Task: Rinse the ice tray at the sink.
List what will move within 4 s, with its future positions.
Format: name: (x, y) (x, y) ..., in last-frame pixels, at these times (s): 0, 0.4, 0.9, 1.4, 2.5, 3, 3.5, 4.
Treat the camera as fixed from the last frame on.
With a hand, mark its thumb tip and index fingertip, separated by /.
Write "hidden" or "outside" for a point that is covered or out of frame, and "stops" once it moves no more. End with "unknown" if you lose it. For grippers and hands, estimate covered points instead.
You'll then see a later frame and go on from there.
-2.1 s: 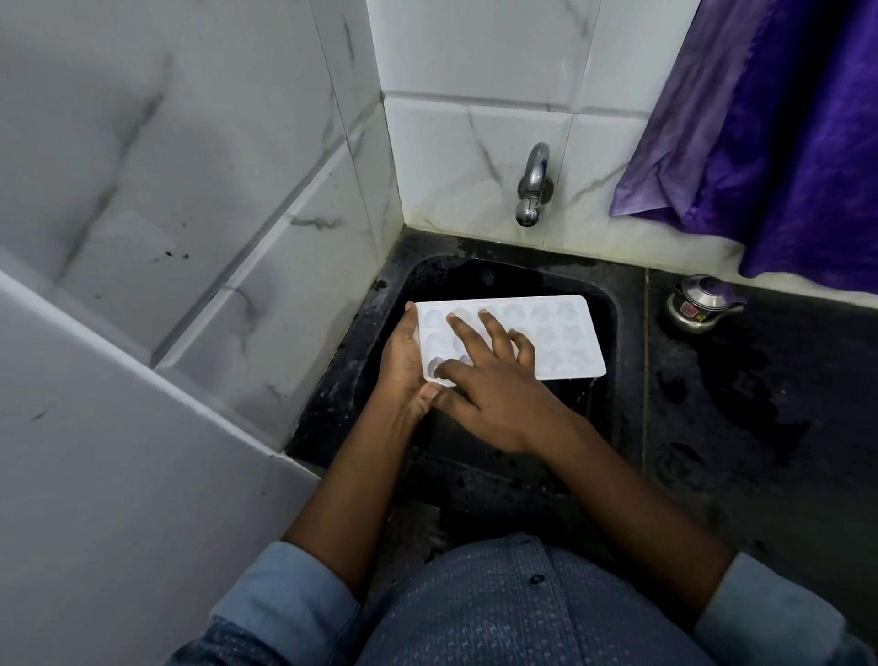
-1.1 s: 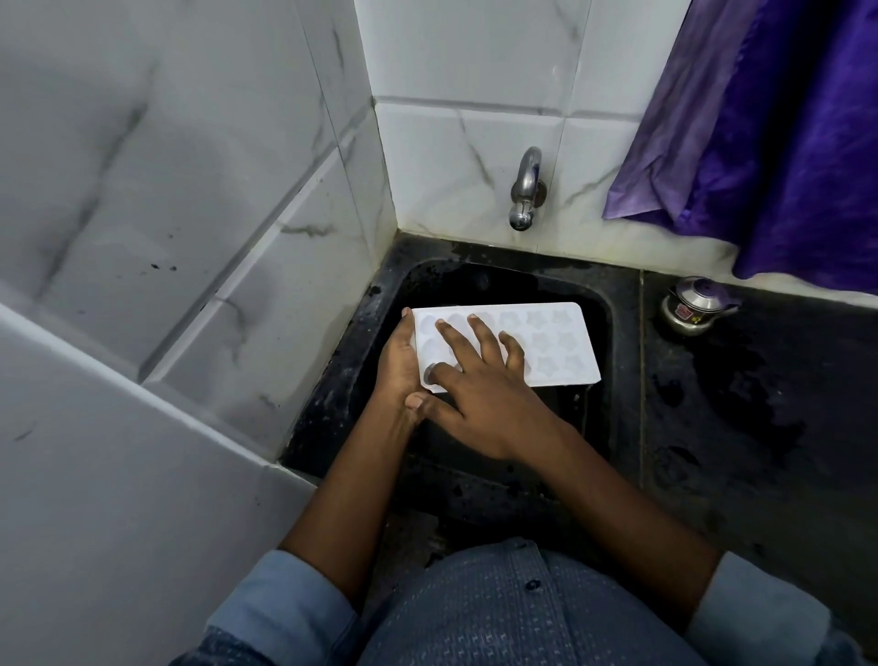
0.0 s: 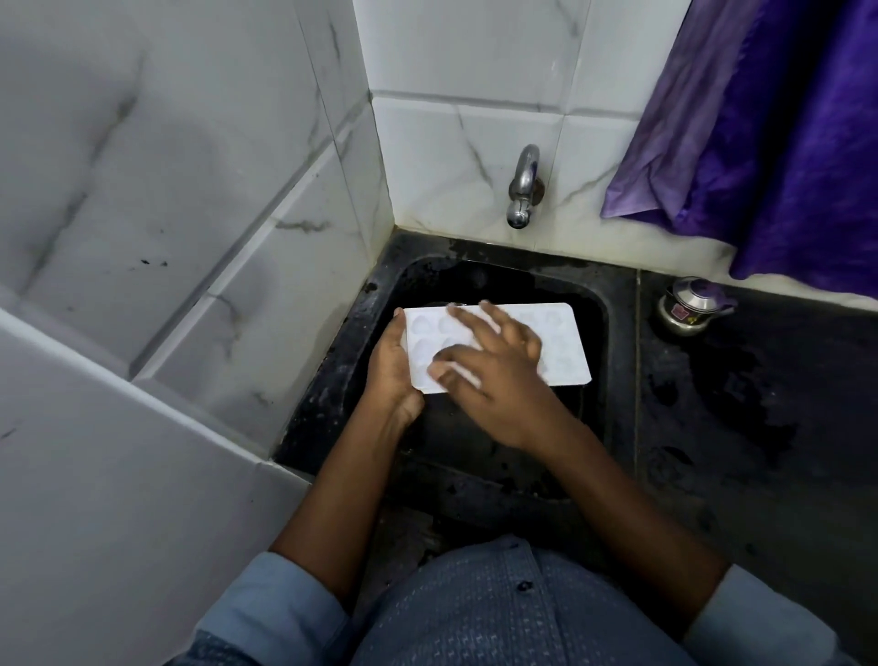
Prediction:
white ice tray: (497, 347) (485, 345) (502, 319) (495, 282) (513, 257) (509, 267) (515, 274) (514, 273)
left hand: (403, 310)/(447, 324) (401, 313)/(436, 318) (416, 305)/(435, 306) (420, 284)/(423, 261) (403, 268)/(412, 255) (391, 291)/(407, 279) stops
right hand: (439, 364)/(434, 365) (578, 321)/(575, 322) (579, 300)/(573, 303) (572, 284)/(568, 277) (617, 286)/(607, 264) (615, 293)/(602, 275) (620, 300)/(607, 282) (612, 290)/(604, 275)

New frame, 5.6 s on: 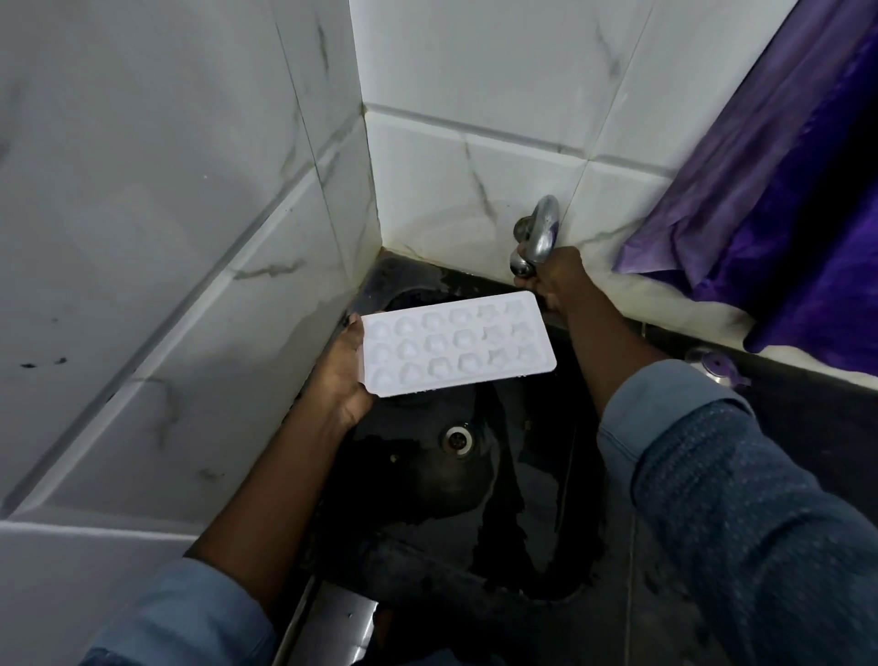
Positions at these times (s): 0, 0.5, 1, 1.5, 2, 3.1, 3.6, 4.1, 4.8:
white ice tray: (457, 343) (465, 333) (469, 331) (471, 336) (495, 352) (538, 324) (478, 310) (471, 328) (534, 330)
left hand: (365, 317)/(402, 326) (377, 305)/(412, 310) (383, 305)/(417, 308) (381, 308)/(417, 314) (410, 316)/(440, 325) (457, 286)/(491, 305) (402, 275)/(436, 292) (394, 293)/(427, 310) (470, 290)/(502, 314)

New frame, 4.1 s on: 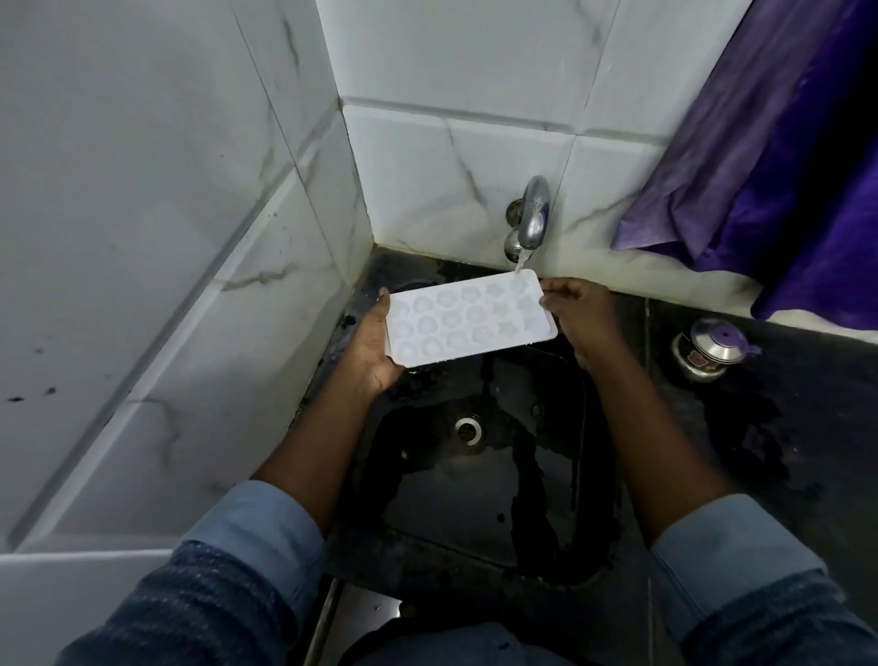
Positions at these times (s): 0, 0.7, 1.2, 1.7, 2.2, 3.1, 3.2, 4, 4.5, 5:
white ice tray: (469, 319) (533, 316) (497, 335) (472, 350) (469, 350) (487, 350) (502, 343) (498, 344) (505, 367) (485, 353)
left hand: (389, 290)/(424, 304) (465, 281)/(499, 302) (410, 310)/(469, 325) (393, 334)/(449, 347) (380, 332)/(444, 341) (388, 328)/(443, 342) (406, 332)/(457, 337) (399, 333)/(461, 331) (447, 359)/(470, 370) (438, 308)/(468, 319)
right hand: (545, 302)/(539, 290) (608, 309)/(606, 293) (492, 337)/(526, 300) (457, 349)/(479, 303) (434, 388)/(441, 331) (423, 425)/(429, 361) (425, 395)/(435, 338) (515, 351)/(551, 318) (532, 316)/(521, 320) (505, 311)/(509, 336)

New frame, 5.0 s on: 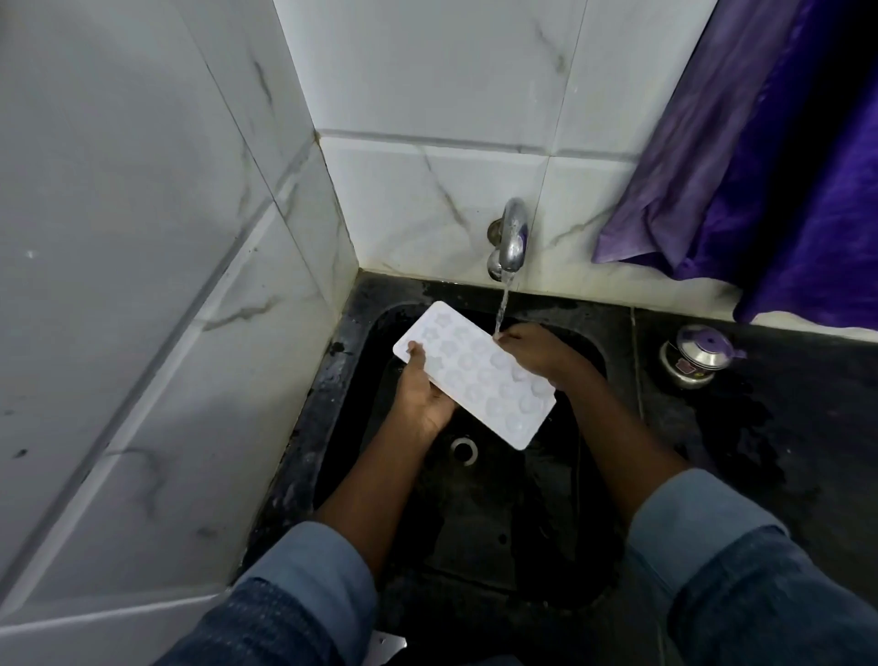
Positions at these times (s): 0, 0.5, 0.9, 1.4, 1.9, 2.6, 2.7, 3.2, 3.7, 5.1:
white ice tray: (475, 373) (477, 376) (459, 374) (456, 368) (468, 367) (481, 368) (489, 361) (521, 351) (522, 360) (484, 389)
left hand: (425, 332)/(456, 340) (402, 343)/(454, 354) (377, 353)/(437, 353) (366, 362)/(429, 356) (383, 351)/(453, 343) (463, 325)/(489, 338) (464, 319)/(497, 336) (512, 309)/(491, 297) (477, 325)/(476, 331) (477, 381)/(485, 374)
right hand: (492, 330)/(498, 354) (491, 343)/(500, 351) (461, 354)/(489, 324) (467, 352)/(491, 318) (456, 360)/(467, 323) (474, 330)/(452, 341) (479, 326)/(465, 330) (580, 324)/(550, 341) (599, 345)/(577, 360) (494, 386)/(490, 384)

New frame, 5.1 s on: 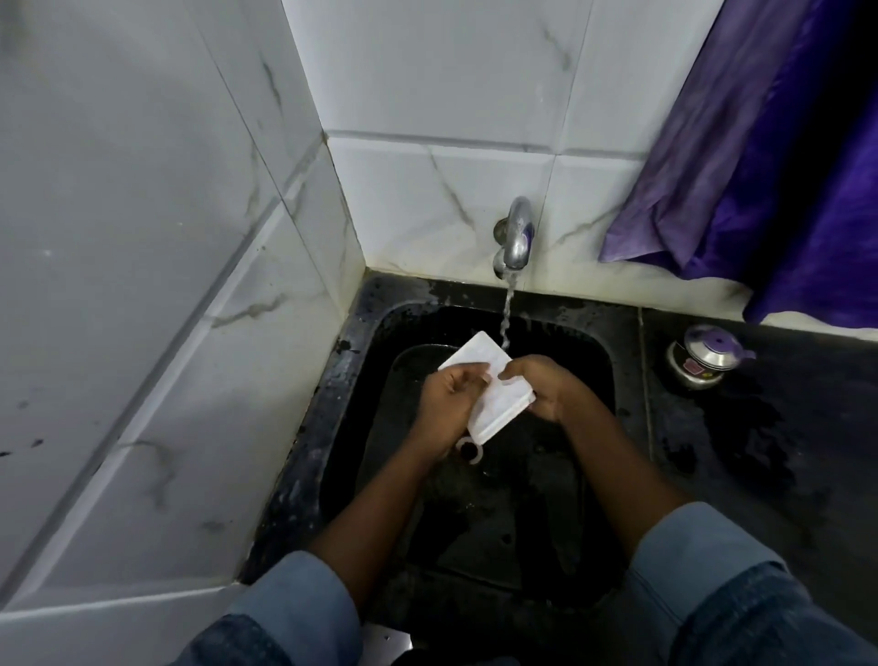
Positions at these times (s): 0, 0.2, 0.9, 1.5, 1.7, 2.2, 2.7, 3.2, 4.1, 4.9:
white ice tray: (488, 387) (499, 383) (492, 354) (450, 357) (452, 362) (462, 376) (482, 368) (492, 347) (503, 369) (510, 388)
left hand: (481, 380)/(490, 372) (442, 354)/(427, 342) (428, 344)/(436, 348) (377, 353)/(400, 351) (381, 356)/(402, 355) (385, 364)/(408, 364) (395, 358)/(416, 361) (389, 347)/(396, 330) (380, 395)/(379, 374) (393, 408)/(398, 384)
right hand: (499, 384)/(495, 383) (517, 371)/(507, 363) (544, 336)/(539, 339) (516, 277)/(518, 294) (509, 256)/(504, 266) (528, 313)/(523, 330) (567, 342)/(565, 350) (597, 340)/(595, 332) (637, 387)/(629, 360) (633, 403)/(632, 394)

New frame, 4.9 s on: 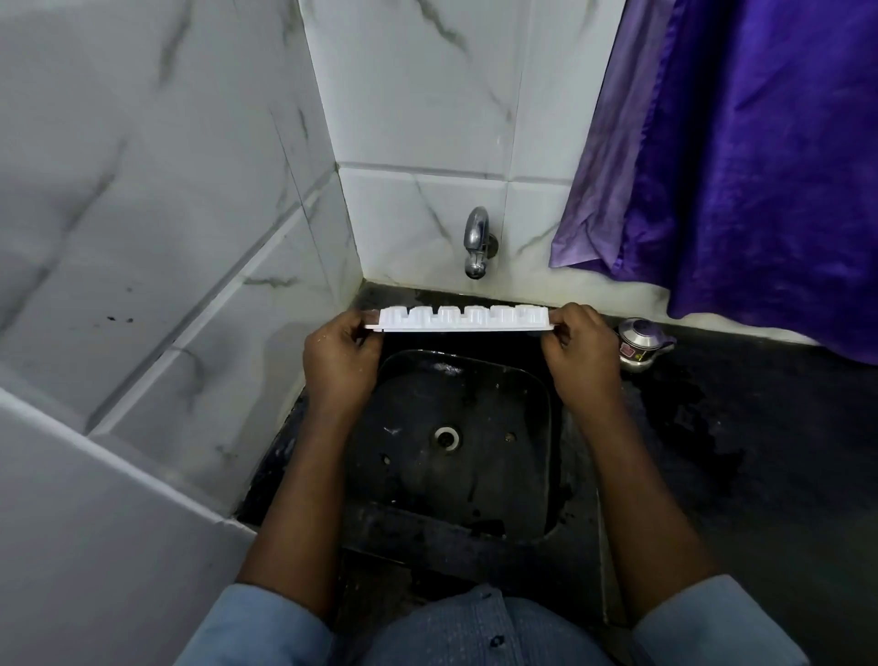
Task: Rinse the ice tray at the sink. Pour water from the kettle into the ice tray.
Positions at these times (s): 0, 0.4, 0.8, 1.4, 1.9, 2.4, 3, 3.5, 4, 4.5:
white ice tray: (461, 320) (469, 329) (472, 329) (473, 322) (474, 336) (504, 378) (539, 391) (539, 404) (534, 404) (516, 415)
small steel kettle: (639, 343) (639, 343) (639, 343) (639, 343) (639, 343) (639, 343) (639, 343) (635, 343) (649, 338) (669, 338)
left hand: (375, 331)/(380, 315) (379, 343)/(389, 329) (383, 340)/(391, 324) (389, 335)/(394, 325) (406, 332)/(406, 318) (436, 327)/(464, 350) (459, 338)/(511, 364) (458, 353)/(509, 379) (453, 352)/(498, 376) (434, 350)/(478, 374)
right hand: (552, 335)/(549, 326) (559, 341)/(554, 332) (560, 344)/(557, 338) (564, 344)/(559, 334) (550, 351)/(556, 349) (578, 362)/(575, 364) (692, 324)/(680, 329) (665, 320)/(666, 344) (680, 316)/(674, 337) (698, 290)/(707, 325)

